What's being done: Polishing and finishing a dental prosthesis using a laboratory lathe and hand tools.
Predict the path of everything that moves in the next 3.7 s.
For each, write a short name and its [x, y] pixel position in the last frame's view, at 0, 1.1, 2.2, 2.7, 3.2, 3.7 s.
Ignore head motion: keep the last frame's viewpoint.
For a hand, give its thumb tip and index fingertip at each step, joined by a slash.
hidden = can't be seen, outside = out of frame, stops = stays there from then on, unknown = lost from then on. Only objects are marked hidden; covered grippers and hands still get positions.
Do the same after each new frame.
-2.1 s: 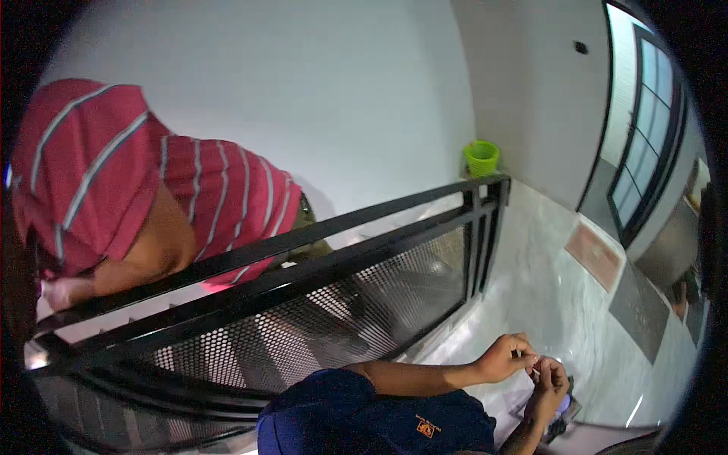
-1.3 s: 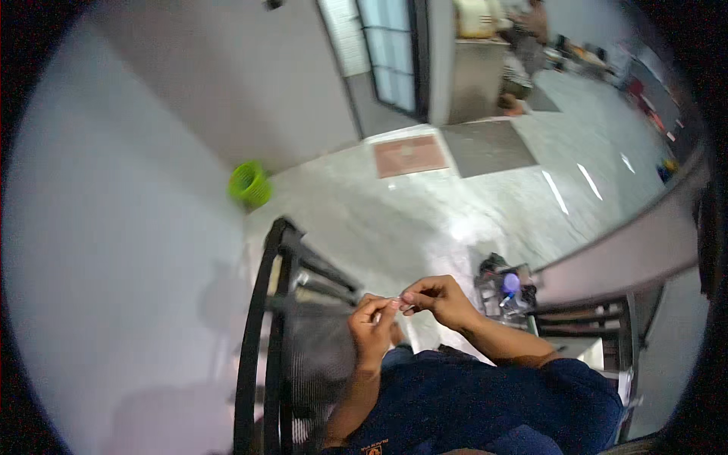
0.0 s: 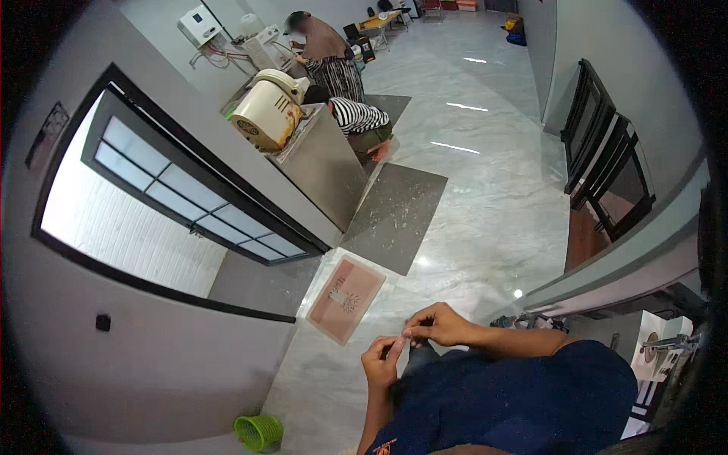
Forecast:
small pink partial denture: [406, 336] [390, 110] [387, 41] [368, 27] [347, 20] [335, 21]
left hand: [399, 339]/[400, 340] [388, 110]/[390, 113] [386, 41]/[388, 43] [366, 28]/[367, 30] [346, 21]/[346, 22] [334, 21]/[334, 22]
right hand: [408, 331]/[406, 335] [392, 104]/[392, 108] [390, 38]/[389, 39] [369, 24]/[368, 26] [348, 18]/[347, 20] [336, 19]/[336, 21]

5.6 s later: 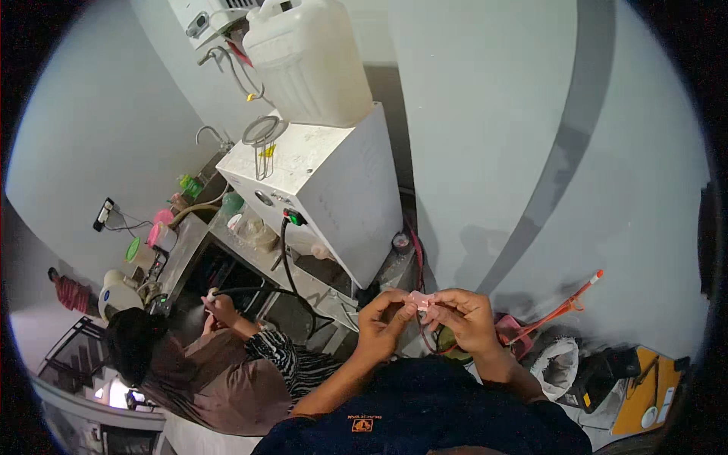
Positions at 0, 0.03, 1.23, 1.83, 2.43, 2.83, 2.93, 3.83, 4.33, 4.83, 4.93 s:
small pink partial denture: [420, 301] [416, 302] [404, 312] [422, 304] [392, 305] [374, 305] [375, 306] [357, 332] [334, 356] [352, 402] [352, 399]
left hand: [415, 308]/[416, 301] [410, 308]/[410, 301] [331, 304]/[333, 295] [373, 298]/[376, 293] [385, 306]/[389, 301] [369, 310]/[372, 306] [369, 311]/[373, 308] [350, 335]/[356, 332] [331, 358]/[336, 358] [347, 401]/[350, 397] [349, 404]/[353, 401]
right hand: [434, 310]/[430, 301] [429, 309]/[425, 300] [415, 322]/[412, 312] [431, 313]/[428, 305] [402, 311]/[399, 303] [383, 307]/[380, 301] [385, 308]/[380, 303] [365, 336]/[363, 329] [325, 291]/[327, 279] [427, 327]/[426, 326] [434, 340]/[433, 339]

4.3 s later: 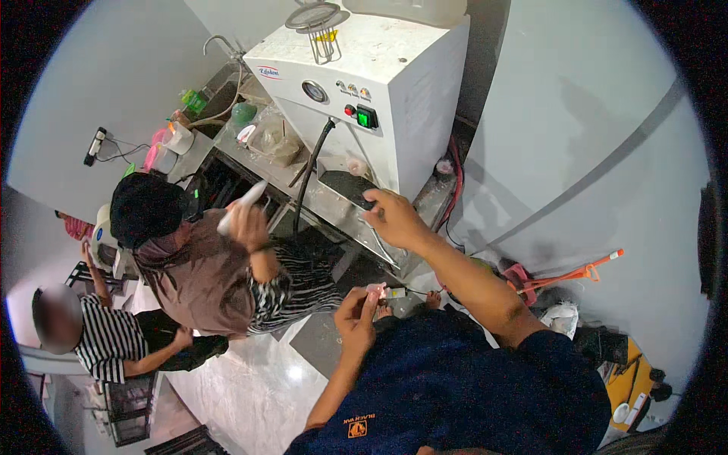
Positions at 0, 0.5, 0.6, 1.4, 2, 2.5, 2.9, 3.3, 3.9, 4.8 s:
small pink partial denture: [378, 291] [400, 348] [397, 344] [403, 403] [374, 335] [343, 389] [269, 446] [302, 435] [350, 427] [305, 346]
left hand: [374, 295]/[379, 294] [395, 348]/[398, 343] [395, 350]/[397, 346] [397, 404]/[401, 401] [369, 338]/[373, 334] [334, 387]/[336, 383] [258, 444]/[263, 445] [299, 436]/[303, 435] [347, 429]/[351, 427] [305, 349]/[309, 348]
right hand: [369, 212]/[370, 199] [470, 265]/[468, 264] [475, 280]/[473, 279] [472, 373]/[475, 362] [434, 289]/[433, 280] [408, 307]/[408, 295] [376, 318]/[376, 286] [377, 329]/[367, 316] [413, 387]/[414, 368] [336, 378]/[343, 364]

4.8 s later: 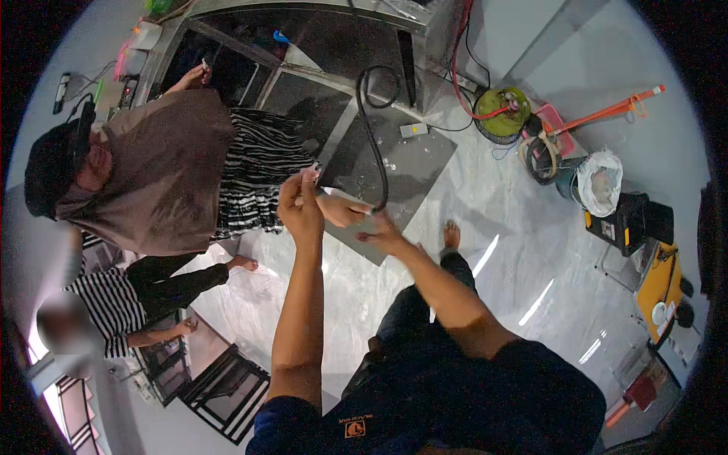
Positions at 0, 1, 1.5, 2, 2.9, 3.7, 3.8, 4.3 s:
small pink partial denture: [312, 172] [287, 141] [323, 123] [301, 37] [234, 11] outside outside outside
white steam cleaner handpiece: [353, 207] [371, 136] [582, 148] [537, 1] outside outside outside outside
left hand: [312, 175]/[317, 175] [284, 146]/[289, 140] [319, 123]/[326, 121] [294, 38]/[302, 38] [228, 16]/[233, 15] outside [229, 0]/outside [234, 12]/[226, 2]
right hand: [365, 230]/[370, 213] [381, 135]/[377, 131] [576, 142]/[586, 129] [527, 11]/outside outside outside outside [272, 3]/outside

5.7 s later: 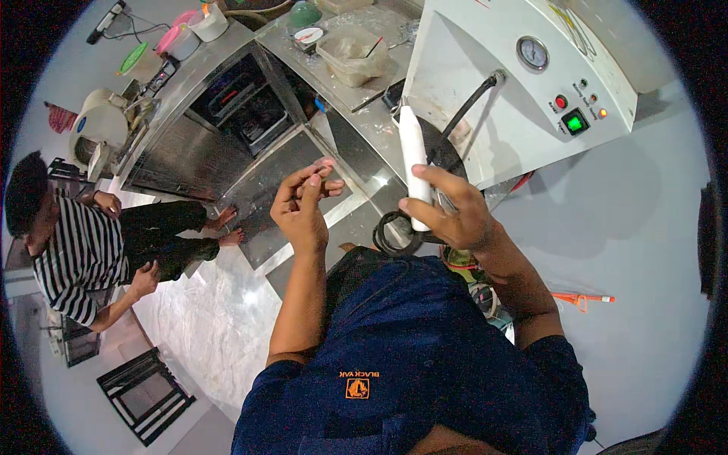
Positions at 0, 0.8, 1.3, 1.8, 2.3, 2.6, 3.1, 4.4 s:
small pink partial denture: [324, 167] [328, 133] [361, 130] [349, 128] [353, 131] [359, 130] [353, 132] [365, 132]
white steam cleaner handpiece: [415, 167] [396, 194] [397, 187] [403, 184] [395, 190] [391, 191] [385, 186] [394, 181]
left hand: [314, 176]/[314, 166] [318, 146]/[324, 139] [352, 143]/[362, 126] [343, 138]/[349, 128] [344, 138]/[349, 130] [348, 138]/[352, 133] stops
right hand: [413, 215]/[402, 206] [393, 232]/[403, 206] [398, 222]/[399, 193] [394, 221]/[401, 190] [394, 227]/[399, 191] [393, 225]/[392, 190] [392, 218]/[387, 188] [401, 214]/[399, 175]

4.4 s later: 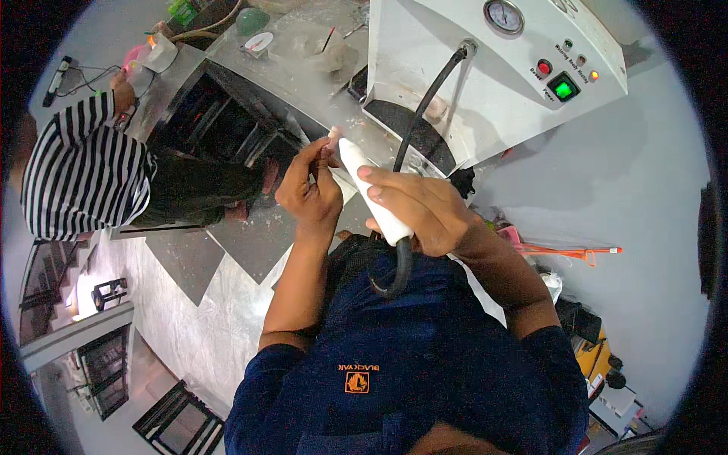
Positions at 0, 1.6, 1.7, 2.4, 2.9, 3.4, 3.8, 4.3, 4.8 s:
small pink partial denture: [333, 136] [330, 137] [322, 139] [318, 141] [320, 141] [328, 138] [333, 133] [334, 123] [321, 129]
white steam cleaner handpiece: [373, 191] [369, 193] [395, 166] [404, 174] [385, 193] [375, 201] [382, 197] [382, 190] [382, 178]
left hand: [321, 148]/[325, 139] [324, 148]/[321, 142] [317, 154]/[317, 149] [311, 152]/[314, 151] [317, 143]/[317, 149] [312, 137]/[318, 143] [329, 135]/[331, 135] [334, 130]/[330, 128] [324, 141]/[320, 134]
right hand: [388, 225]/[378, 184] [373, 221]/[376, 192] [389, 200]/[396, 168] [396, 212]/[407, 171] [382, 232]/[389, 203] [376, 237]/[379, 213] [379, 234]/[385, 211] [381, 227]/[386, 203] [384, 216]/[384, 189]

